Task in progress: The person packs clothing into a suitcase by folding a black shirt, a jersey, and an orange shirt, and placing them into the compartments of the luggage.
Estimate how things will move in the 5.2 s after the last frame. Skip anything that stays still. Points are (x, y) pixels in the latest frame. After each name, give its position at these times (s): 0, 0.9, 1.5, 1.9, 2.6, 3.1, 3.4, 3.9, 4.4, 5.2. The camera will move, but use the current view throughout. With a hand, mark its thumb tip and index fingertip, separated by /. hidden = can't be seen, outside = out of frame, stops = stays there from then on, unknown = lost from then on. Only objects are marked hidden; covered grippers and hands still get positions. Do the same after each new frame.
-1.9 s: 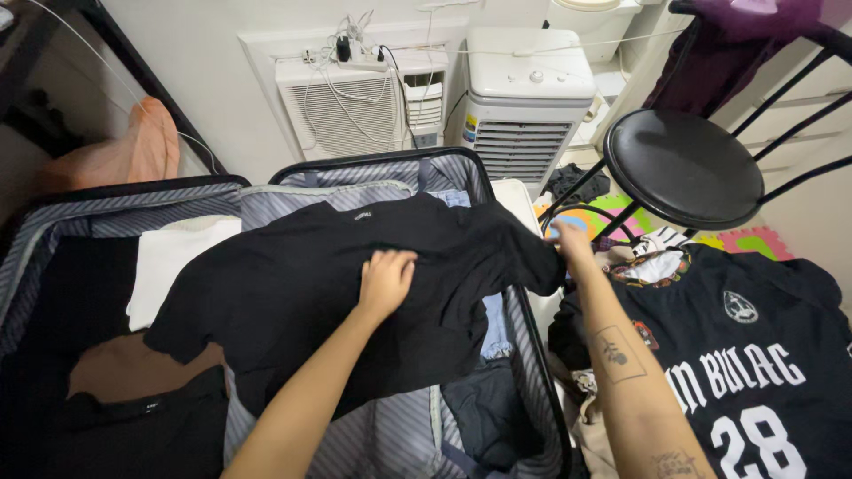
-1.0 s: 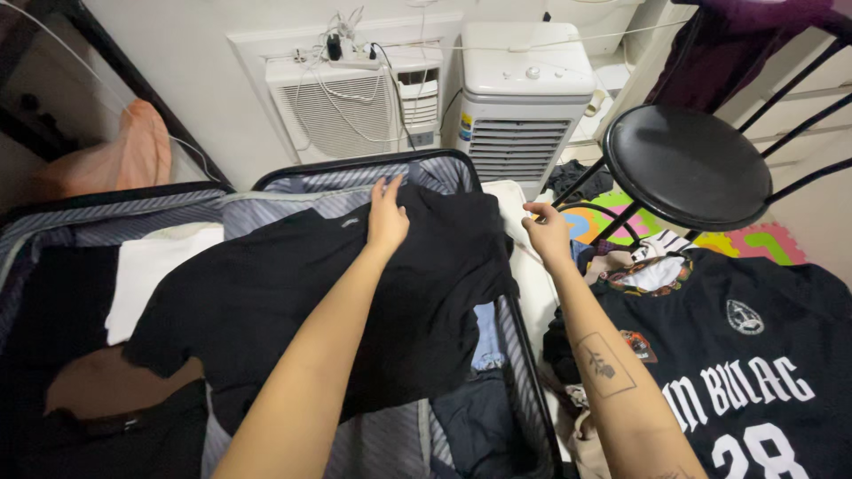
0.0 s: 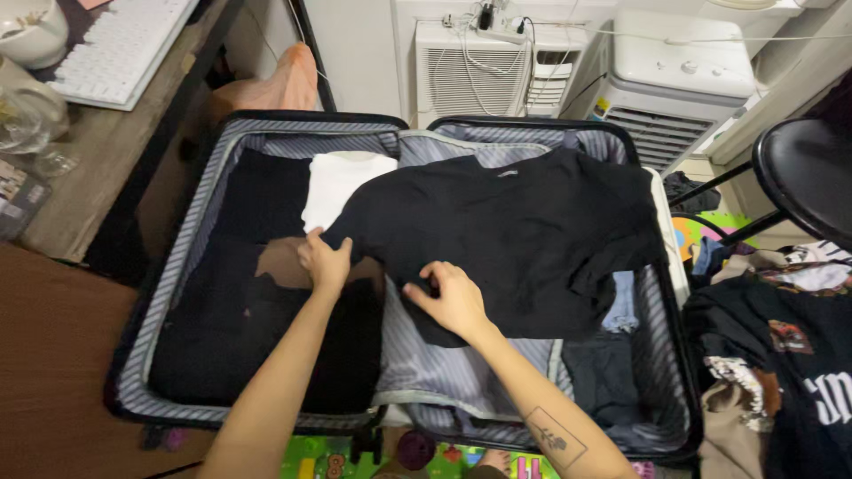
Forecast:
left hand: (349, 241)/(316, 229) (315, 218)/(335, 216) (346, 266)/(351, 241) (290, 212)/(296, 198) (311, 218)/(287, 221) (433, 360)/(420, 319) (422, 343)/(430, 323) (426, 340)/(428, 315) (415, 327)/(422, 314) (400, 323)/(408, 302)
right hand: (411, 292)/(428, 280) (425, 324)/(427, 328) (440, 331)/(425, 309) (452, 321)/(439, 313) (475, 340)/(466, 318) (548, 345)/(551, 311) (576, 346)/(589, 321) (593, 317)/(611, 302) (584, 312)/(590, 295) (605, 333)/(607, 307)

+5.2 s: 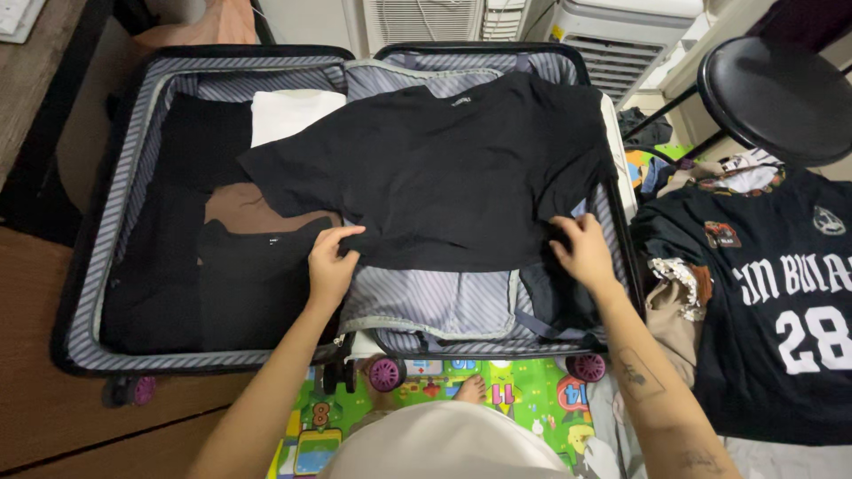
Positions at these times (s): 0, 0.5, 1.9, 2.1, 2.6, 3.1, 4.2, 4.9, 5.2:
plain black T-shirt: (455, 177) (455, 175) (459, 181) (463, 179) (450, 176) (492, 169) (484, 177) (485, 184) (483, 171)
left hand: (354, 249)/(360, 228) (338, 258)/(351, 242) (277, 189)/(238, 193) (286, 172)/(273, 194) (263, 135)/(258, 126) (429, 76)/(427, 58) (457, 206)/(445, 159) (433, 120)/(430, 112) (425, 117)/(420, 101)
right hand: (554, 245)/(555, 220) (568, 241)/(573, 233) (417, 223)/(428, 213) (336, 232)/(368, 240) (372, 237)/(382, 235) (456, 242)/(438, 221) (483, 153)/(492, 155) (510, 180)/(510, 143) (498, 162)/(500, 105)

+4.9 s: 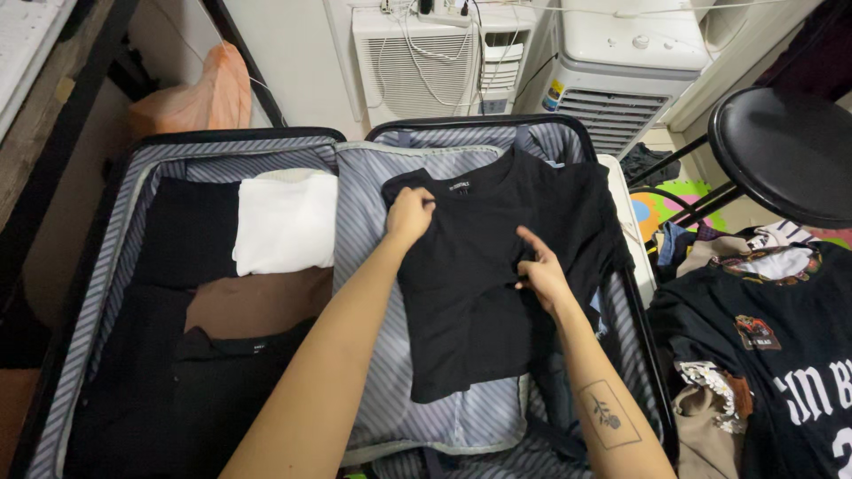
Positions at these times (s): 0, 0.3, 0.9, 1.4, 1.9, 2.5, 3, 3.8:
plain black T-shirt: (493, 273) (491, 266) (505, 262) (498, 267) (492, 265) (499, 274) (528, 270) (527, 270)
left hand: (435, 202)/(432, 195) (427, 205)/(422, 189) (421, 217)/(407, 200) (444, 219)/(434, 200) (446, 207)/(444, 199) (546, 230)/(552, 222) (612, 186)/(608, 159) (592, 188)/(574, 166)
right hand: (520, 272)/(519, 229) (507, 260)/(508, 199) (427, 307)/(418, 267) (450, 306)/(448, 275) (495, 303)/(497, 280) (587, 312)/(598, 320) (661, 329)/(661, 308) (640, 342)/(630, 303)

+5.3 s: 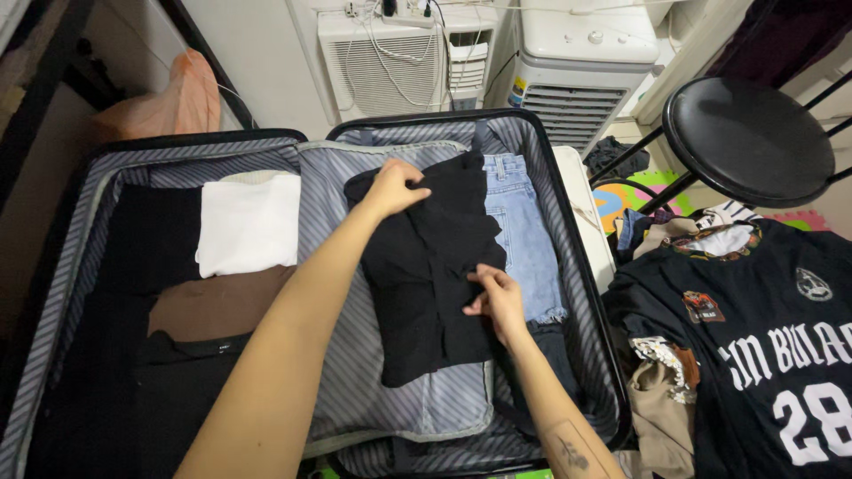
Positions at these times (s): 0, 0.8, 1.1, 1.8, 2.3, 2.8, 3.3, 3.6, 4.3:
plain black T-shirt: (430, 273) (428, 276) (430, 279) (434, 274) (435, 268) (425, 253) (417, 213) (417, 207) (419, 203)
left hand: (428, 193)/(417, 183) (434, 180)/(431, 177) (430, 193)/(422, 187) (443, 233)/(461, 221) (384, 361)/(407, 333) (394, 311)/(390, 299) (352, 197)/(358, 220) (342, 179)/(353, 199) (347, 185)/(344, 190)
right hand: (484, 272)/(477, 269) (466, 253)/(468, 269) (461, 284)/(478, 281) (519, 299)/(524, 284) (502, 319)/(501, 314) (503, 278)/(494, 272) (491, 198)/(483, 196) (480, 167)/(478, 172) (473, 134)/(478, 127)

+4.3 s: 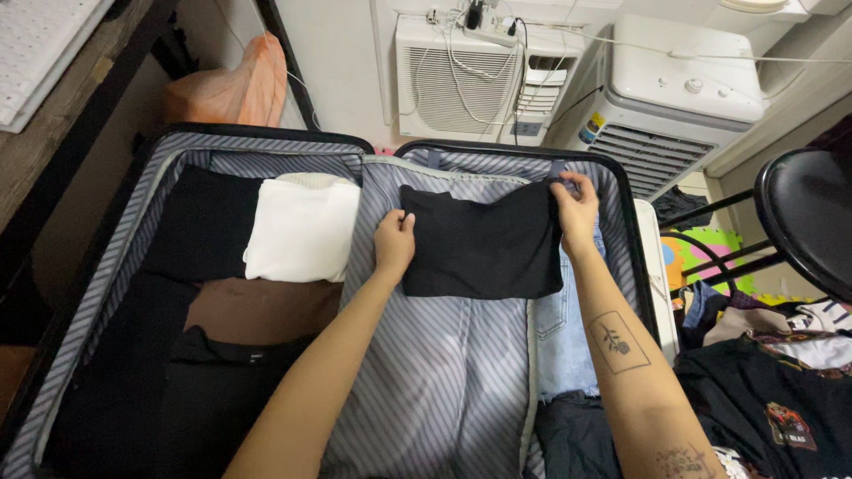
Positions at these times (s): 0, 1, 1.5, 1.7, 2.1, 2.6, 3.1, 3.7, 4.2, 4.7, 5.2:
plain black T-shirt: (481, 246) (488, 269) (489, 299) (490, 298) (492, 290) (492, 293) (489, 298) (490, 313) (492, 296) (483, 300) (493, 292)
left hand: (410, 214)/(404, 218) (420, 301)/(413, 264) (417, 253)/(418, 234) (428, 232)/(424, 216) (420, 213)/(413, 210) (420, 279)/(409, 282) (415, 261)/(408, 266) (409, 340)/(401, 338) (405, 348)/(397, 345) (415, 330)/(401, 309) (448, 300)/(411, 264)
right hand: (554, 185)/(560, 177) (566, 286)/(558, 296) (566, 284)/(579, 268) (568, 264)/(571, 258) (580, 244)/(577, 242) (453, 347)/(458, 332) (413, 363)/(415, 356) (459, 306)/(460, 300) (422, 263)/(428, 265) (489, 263)/(496, 249) (544, 293)/(542, 301)

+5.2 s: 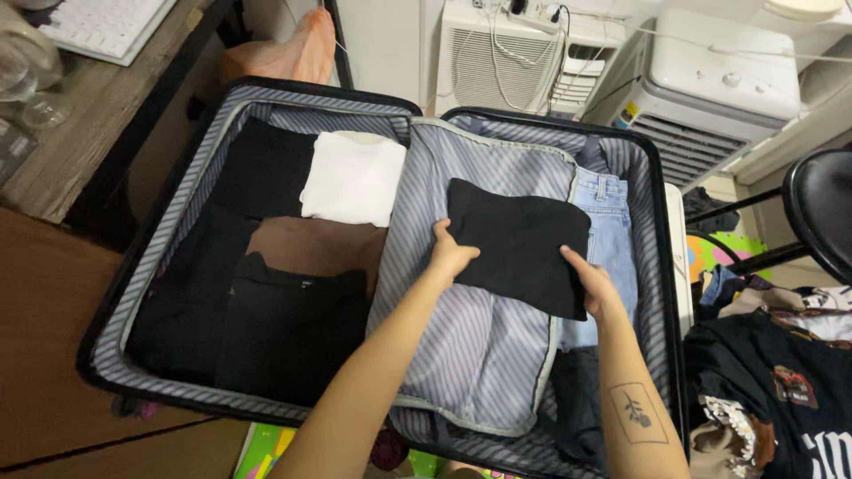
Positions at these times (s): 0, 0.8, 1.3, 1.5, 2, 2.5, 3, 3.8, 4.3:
plain black T-shirt: (518, 247) (439, 229) (287, 252) (289, 255) (280, 260) (296, 254) (335, 260) stops
left hand: (477, 250)/(445, 218) (380, 240)/(375, 168) (237, 271)/(225, 203) (238, 278)/(227, 215) (250, 262)/(238, 222) (286, 253)/(262, 220) (251, 240)/(226, 214) (329, 263)/(309, 224) (514, 297)/(517, 254)
right hand: (565, 251)/(563, 263) (497, 222)/(487, 213) (349, 244)/(358, 230) (350, 253)/(373, 238) (332, 264)/(338, 216) (324, 248)/(353, 220) (336, 242)/(369, 217) (352, 252)/(387, 218) (554, 306)/(600, 282)

